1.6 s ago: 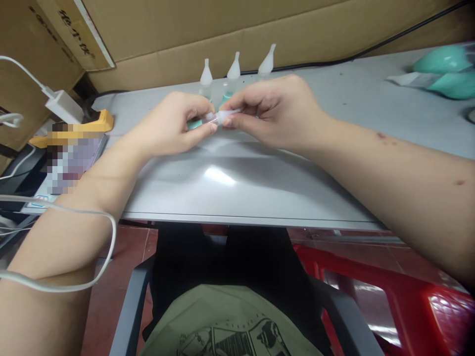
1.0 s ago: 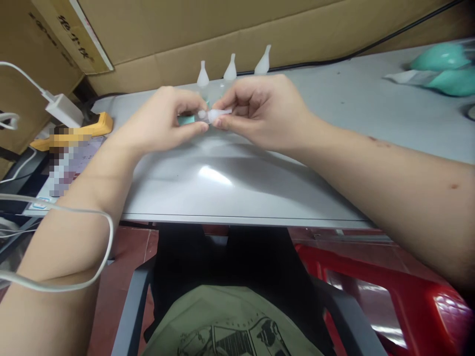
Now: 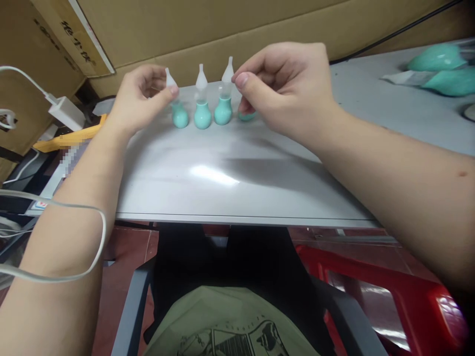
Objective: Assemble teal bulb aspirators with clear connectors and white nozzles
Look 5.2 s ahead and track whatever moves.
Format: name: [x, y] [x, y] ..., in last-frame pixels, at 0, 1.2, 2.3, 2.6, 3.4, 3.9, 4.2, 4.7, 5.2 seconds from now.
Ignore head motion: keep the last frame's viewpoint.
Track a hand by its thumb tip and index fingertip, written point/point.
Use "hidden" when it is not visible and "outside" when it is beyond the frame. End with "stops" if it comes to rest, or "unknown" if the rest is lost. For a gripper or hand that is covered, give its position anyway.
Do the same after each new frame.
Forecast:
teal bulb: [247, 116] [253, 100] [215, 120] [212, 123] [245, 120] [243, 112] stops
white nozzle: hidden [271, 54] [258, 77] [253, 80] [299, 39] [297, 43] [283, 65] [250, 88] [255, 126]
clear connector: hidden hidden [235, 100] [233, 101] [280, 49] [269, 63] [245, 83] [235, 106] [226, 103]
left hand: [180, 86]/[169, 78] [168, 60]/[165, 57] [258, 105]/[225, 132] [251, 103]/[224, 135] [250, 120]/[241, 115] [235, 124]/[238, 111] [254, 94]/[244, 90] [257, 114]/[240, 115] [246, 107]/[230, 101]
right hand: [219, 75]/[237, 91] [239, 71]/[267, 75] [214, 82]/[239, 97] [212, 88]/[229, 102] [282, 24]/[296, 28] [263, 43]/[276, 52] [228, 84]/[264, 64] [230, 105]/[234, 102] [233, 144]/[242, 141]

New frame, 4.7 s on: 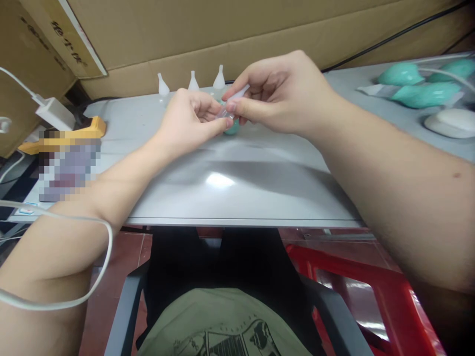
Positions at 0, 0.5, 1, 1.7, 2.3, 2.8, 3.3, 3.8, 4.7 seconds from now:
teal bulb: [212, 113] [212, 113] [212, 113] [212, 113] [222, 101] [213, 100] [212, 106] [212, 108] [211, 118]
white nozzle: [219, 79] [219, 79] [219, 79] [219, 79] [241, 64] [246, 50] [242, 55] [239, 56] [249, 52]
white nozzle: [238, 96] [244, 131] [232, 156] stops
clear connector: [216, 97] [216, 97] [216, 97] [216, 97] [228, 82] [228, 77] [228, 80] stops
clear connector: [225, 112] [217, 109] [222, 121] [232, 139] stops
left hand: [246, 121]/[230, 121] [236, 114]/[221, 107] [222, 131]/[229, 103] [215, 81]/[212, 81] [214, 109]/[217, 80] [237, 119]/[226, 107] [247, 113]/[227, 117] [236, 120]/[220, 121] [203, 124]/[209, 110]
right hand: [220, 111]/[224, 109] [224, 148]/[232, 145] [220, 122]/[237, 118] [221, 130]/[228, 124] [216, 85]/[235, 70] [209, 65]/[235, 58] [193, 58]/[206, 57] [214, 68]/[238, 59] [220, 77]/[240, 60]

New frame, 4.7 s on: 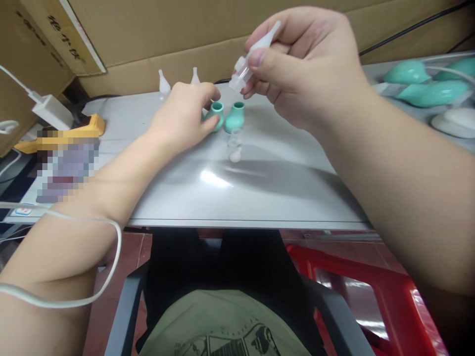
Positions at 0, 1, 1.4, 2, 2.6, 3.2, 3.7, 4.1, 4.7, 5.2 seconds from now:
teal bulb: [203, 124] [203, 124] [203, 124] [203, 124] [203, 124] [203, 124] [192, 95] [182, 72] [192, 79] [190, 93]
white nozzle: [195, 76] [195, 76] [195, 76] [195, 76] hidden hidden hidden outside [238, 22] [264, 12]
white nozzle: [263, 43] [255, 56] [242, 85] [241, 88] [218, 150] stops
clear connector: hidden hidden hidden hidden hidden [189, 92] [191, 60] [192, 31] [216, 59] [230, 54]
clear connector: [240, 76] [236, 84] [226, 100] [217, 115] [216, 129] [212, 132] stops
left hand: [207, 122]/[213, 108] [207, 121]/[211, 119] [219, 122]/[227, 108] [219, 120]/[217, 122] [214, 140]/[216, 134] [210, 33]/[182, 54] [182, 63]/[169, 50] [193, 70]/[181, 48] [247, 90]/[213, 105] [221, 103]/[208, 88]
right hand: [230, 70]/[252, 52] [219, 98]/[242, 64] [215, 113]/[229, 90] [228, 102]/[233, 101] [214, 151]/[218, 156] [208, 82]/[213, 90] unknown

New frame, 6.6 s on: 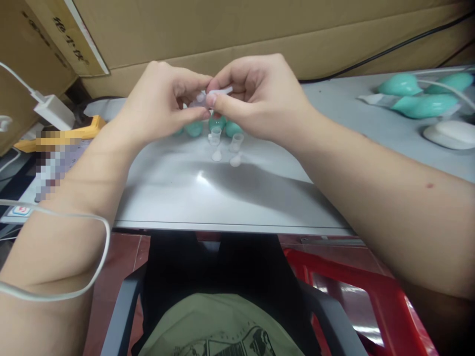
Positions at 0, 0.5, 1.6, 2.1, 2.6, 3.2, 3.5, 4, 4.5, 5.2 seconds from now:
teal bulb: [179, 132] [179, 132] [179, 132] [177, 125] [165, 92] [188, 106] [187, 104] [166, 108] [170, 123] [174, 129]
white nozzle: [167, 83] [167, 83] [167, 83] [169, 88] [166, 30] [222, 96] [228, 86] [240, 75] [225, 97] [212, 104]
white nozzle: [220, 93] [213, 101] [195, 158] stops
clear connector: hidden hidden hidden [171, 103] [162, 59] [204, 100] [206, 98] [211, 90] [203, 109] [198, 116]
clear connector: [200, 99] [195, 87] [198, 141] stops
left hand: [219, 116]/[216, 110] [209, 102]/[198, 101] [192, 149]/[190, 138] [183, 115]/[174, 97] [217, 116]/[209, 102] [215, 111]/[189, 120] [221, 115]/[200, 121] [181, 113]/[176, 111] [181, 125]/[174, 118] [188, 118]/[192, 101]
right hand: [186, 107]/[214, 103] [199, 116]/[210, 119] [206, 121]/[215, 139] [211, 109]/[223, 127] [191, 102]/[199, 71] [182, 109]/[201, 105] [186, 79]/[203, 93] [192, 76]/[215, 84] [195, 113]/[212, 106] [190, 117]/[201, 114]

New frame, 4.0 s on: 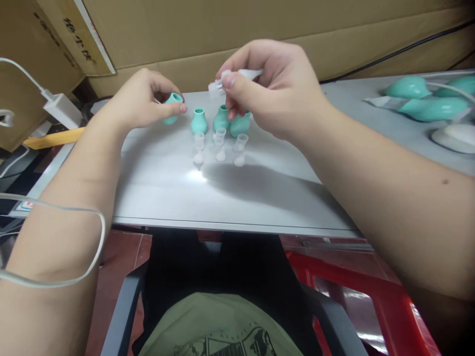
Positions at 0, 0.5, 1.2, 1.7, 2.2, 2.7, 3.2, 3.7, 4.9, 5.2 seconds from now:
teal bulb: [172, 107] [176, 122] [181, 128] stops
white nozzle: [247, 75] [231, 96] [218, 104] [211, 101] [210, 100] [189, 157] [192, 154] [185, 157] stops
clear connector: [217, 90] [209, 108] [204, 115] [197, 110] [194, 107] [183, 111] [185, 118] [189, 122] [188, 125] [186, 132]
left hand: [187, 112]/[181, 110] [186, 124]/[179, 117] [194, 117]/[198, 101] [216, 118]/[212, 117] [201, 117]/[203, 113] [198, 117]/[184, 112] [188, 125]/[178, 125] [194, 129]/[196, 125] [211, 117]/[188, 120] [205, 126]/[187, 128]
right hand: [200, 76]/[222, 84] [201, 113]/[218, 105] [196, 116]/[206, 114] [191, 111]/[200, 115] [200, 105]/[194, 117] [193, 157]/[196, 164] [191, 156]/[188, 152] [192, 128]/[185, 124] [190, 129]/[202, 123] [188, 132]/[200, 128]

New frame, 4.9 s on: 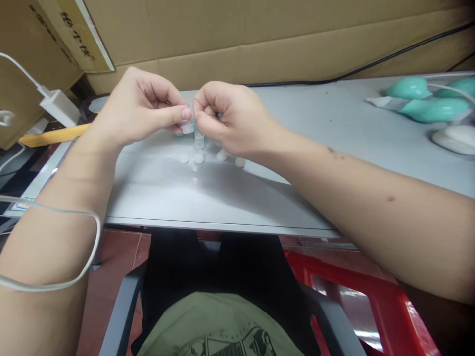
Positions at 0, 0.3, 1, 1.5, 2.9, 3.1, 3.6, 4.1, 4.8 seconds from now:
white nozzle: [183, 157] [183, 157] [183, 157] [183, 157] [185, 152] [183, 121] [185, 119] [189, 107] [189, 99]
clear connector: [187, 124] [185, 131] [179, 136] [173, 139] hidden [172, 139] stops
left hand: [210, 116]/[187, 119] [205, 125]/[186, 127] [191, 143]/[179, 131] [181, 139]/[170, 135] [178, 151]/[179, 154] [190, 122]/[180, 122] [196, 136]/[190, 117] [204, 118]/[190, 108] [202, 106]/[190, 99]
right hand: [189, 128]/[201, 122] [187, 131]/[200, 127] [180, 130]/[194, 132] [194, 126]/[198, 130] [194, 127]/[199, 139] [192, 126]/[189, 130] [182, 118]/[185, 126] [187, 107]/[192, 113] [170, 101]/[197, 102]

